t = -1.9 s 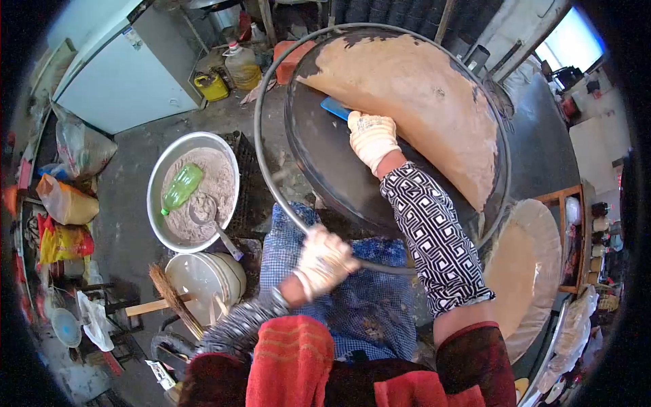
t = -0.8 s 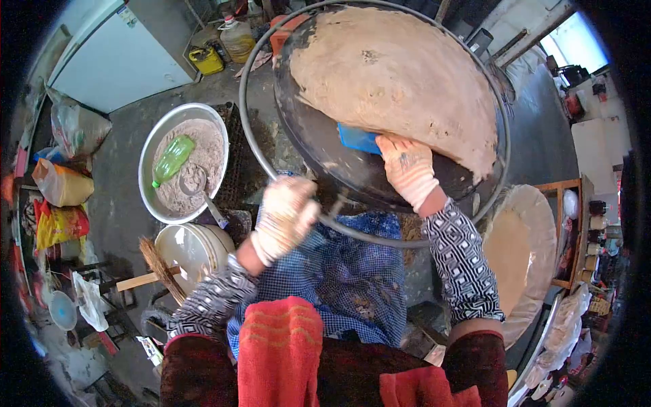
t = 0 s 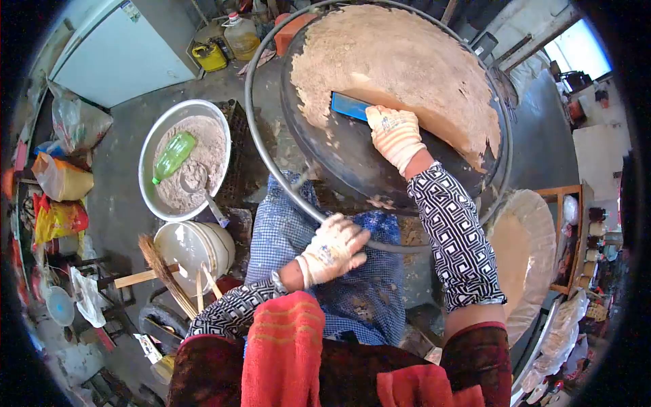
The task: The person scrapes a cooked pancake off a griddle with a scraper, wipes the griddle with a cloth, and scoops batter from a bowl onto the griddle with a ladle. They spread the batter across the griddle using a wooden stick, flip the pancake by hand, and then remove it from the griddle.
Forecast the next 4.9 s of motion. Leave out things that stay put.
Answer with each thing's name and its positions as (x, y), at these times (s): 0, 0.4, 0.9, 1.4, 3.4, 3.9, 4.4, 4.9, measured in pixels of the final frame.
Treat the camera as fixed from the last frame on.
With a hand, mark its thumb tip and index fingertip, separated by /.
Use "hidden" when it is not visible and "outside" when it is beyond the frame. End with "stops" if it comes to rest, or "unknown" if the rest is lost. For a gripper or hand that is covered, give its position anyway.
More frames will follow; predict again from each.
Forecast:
blue scraper: (351, 107) (385, 136) (429, 215) (400, 173) hidden (445, 88) (455, 243) (433, 373)
large thin pancake: (397, 71) (394, 77) (390, 115) (413, 101) hidden (435, 60) (452, 141) (403, 107)
round black griddle with ring rail: (389, 112) (388, 114) (384, 126) (407, 127) stops
left hand: (363, 258)/(368, 235) (273, 178)/(269, 158) (309, 217)/(297, 210) (351, 162)/(353, 107) unknown
right hand: (377, 124)/(372, 114) (410, 147)/(401, 137) (447, 228)/(441, 216) (415, 193)/(413, 181) unknown

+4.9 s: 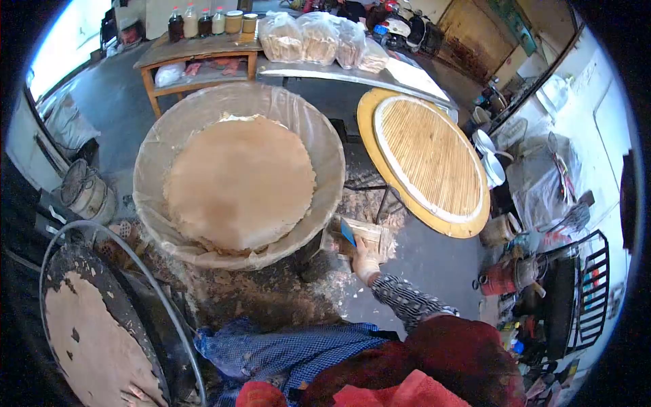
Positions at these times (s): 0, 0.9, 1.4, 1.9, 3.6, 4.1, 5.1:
blue scraper: (348, 233) (342, 242) (339, 246) (339, 246) (320, 269) (180, 402) outside
large thin pancake: (97, 346) (109, 373) (195, 151) (221, 151) (223, 210) stops
round black griddle with ring rail: (107, 326) (107, 326) (113, 342) (113, 343) (110, 367) (127, 404) outside
left hand: (134, 388)/(118, 391) (159, 401)/(142, 394) outside outside (221, 384)/(200, 376) outside outside
right hand: (352, 253)/(354, 238) (141, 308)/(137, 300) (212, 18)/(204, 25) (208, 193)/(210, 189) (318, 271)/(313, 258) (174, 401)/(173, 405) (145, 405)/(143, 402)

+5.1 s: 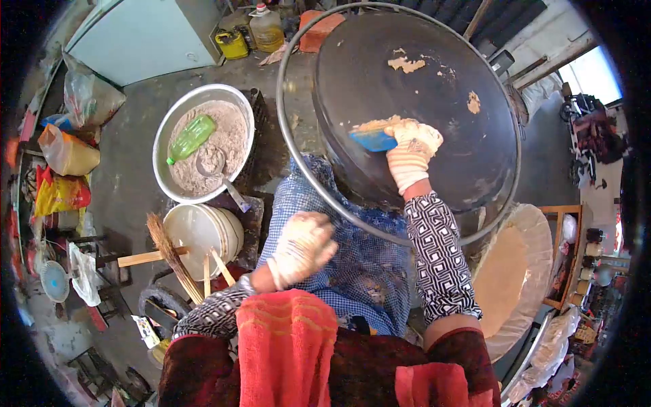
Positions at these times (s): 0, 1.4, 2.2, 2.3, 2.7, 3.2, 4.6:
blue scraper: (374, 137) (419, 187) (439, 222) (453, 167) (467, 166) (505, 157) (423, 397)
round black griddle with ring rail: (412, 110) (433, 158) (444, 158) (445, 156) (442, 159) (435, 149) (449, 167)
left hand: (333, 250)/(332, 233) (368, 272)/(364, 253) (341, 235)/(345, 220) (359, 269)/(366, 247) (324, 215)/(325, 192) (364, 235)/(363, 201) (496, 283)/(511, 273)
right hand: (393, 131)/(395, 131) (440, 196)/(431, 185) (458, 231)/(454, 222) (466, 179)/(464, 173) (475, 184)/(479, 176) (508, 160)/(509, 162) (425, 404)/(433, 401)

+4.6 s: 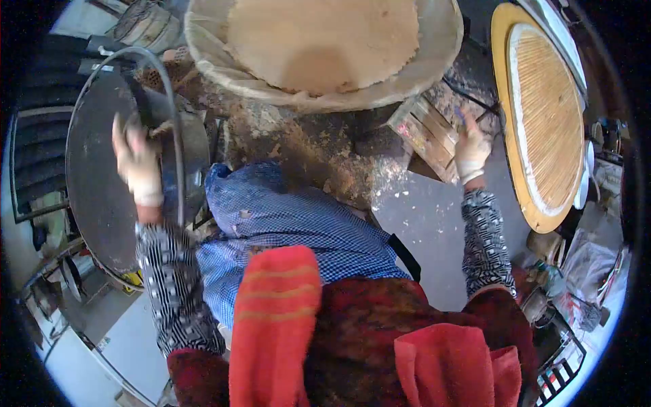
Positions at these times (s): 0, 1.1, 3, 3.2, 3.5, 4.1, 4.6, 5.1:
blue scraper: (461, 118) (128, 285) (128, 285) (128, 285) (128, 285) (128, 285) (128, 285) hidden
round black griddle with ring rail: (117, 173) (117, 173) (121, 189) (116, 186) (114, 205) (112, 209) (126, 193) (122, 187)
grey wiping cloth: hidden hidden (111, 180) (132, 257) (122, 158) (116, 261) (122, 94) (124, 239)
left hand: (138, 133)/(123, 116) (253, 161)/(234, 145) (180, 288)/(176, 288) (200, 257)/(194, 250) (188, 296)/(170, 291) (159, 317)/(148, 315) (177, 294)/(161, 289) (231, 259)/(224, 250)
right hand: (463, 130)/(462, 115) (373, 178)/(379, 177) (110, 218)/(98, 196) (135, 285)/(119, 271) (114, 179)/(106, 157) (120, 288)/(106, 273) (101, 115)/(104, 91) (131, 265)/(113, 250)

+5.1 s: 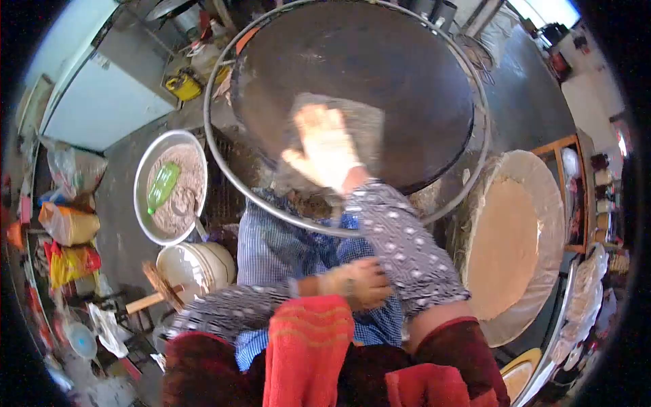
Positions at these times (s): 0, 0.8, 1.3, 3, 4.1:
grey wiping cloth: (336, 140) (249, 87) (450, 76) (451, 130) (358, 280)
left hand: (368, 295)/(375, 286) (266, 256)/(260, 227) (234, 194)/(229, 164) (378, 321)/(388, 316) (335, 312)/(336, 285)
right hand: (293, 148)/(307, 113) (213, 99)/(226, 72) (428, 62)/(444, 50) (440, 107)/(464, 103) (343, 310)/(359, 280)

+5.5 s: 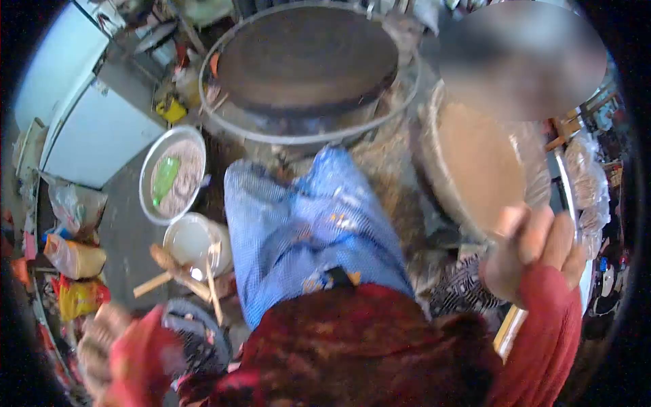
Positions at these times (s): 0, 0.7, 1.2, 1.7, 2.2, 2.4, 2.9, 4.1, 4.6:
round black griddle with ring rail: (307, 61) (307, 61) (303, 76) (316, 75) (297, 71) stops
long wooden spreading stick: (216, 254) (216, 254) (216, 254) (216, 254) (209, 258) (215, 248) (208, 238) (187, 228) (204, 94)
flat wooden stick: (214, 293) (214, 293) (214, 293) (214, 293) (214, 293) (207, 290) (238, 230) (203, 239) (203, 239)
straw brush: (179, 273) (179, 273) (179, 273) (179, 273) (179, 273) (179, 273) (162, 270) (159, 262) (158, 262)
left hand: (140, 324)/(156, 333) (183, 263)/(198, 270) (206, 211)/(220, 217) (228, 176)/(243, 181) (218, 308)/(224, 281) (202, 305)/(184, 297) (186, 270)/(165, 271) (186, 270)/(164, 263) (174, 217)/(176, 222)
right hand: (542, 320)/(535, 322) (335, 157)/(328, 168) (248, 141)/(263, 142) (380, 112)/(389, 111) (217, 256)/(198, 257) (218, 240)/(214, 232) (211, 236)/(216, 233) (208, 227)/(219, 212) (226, 141)/(233, 143)

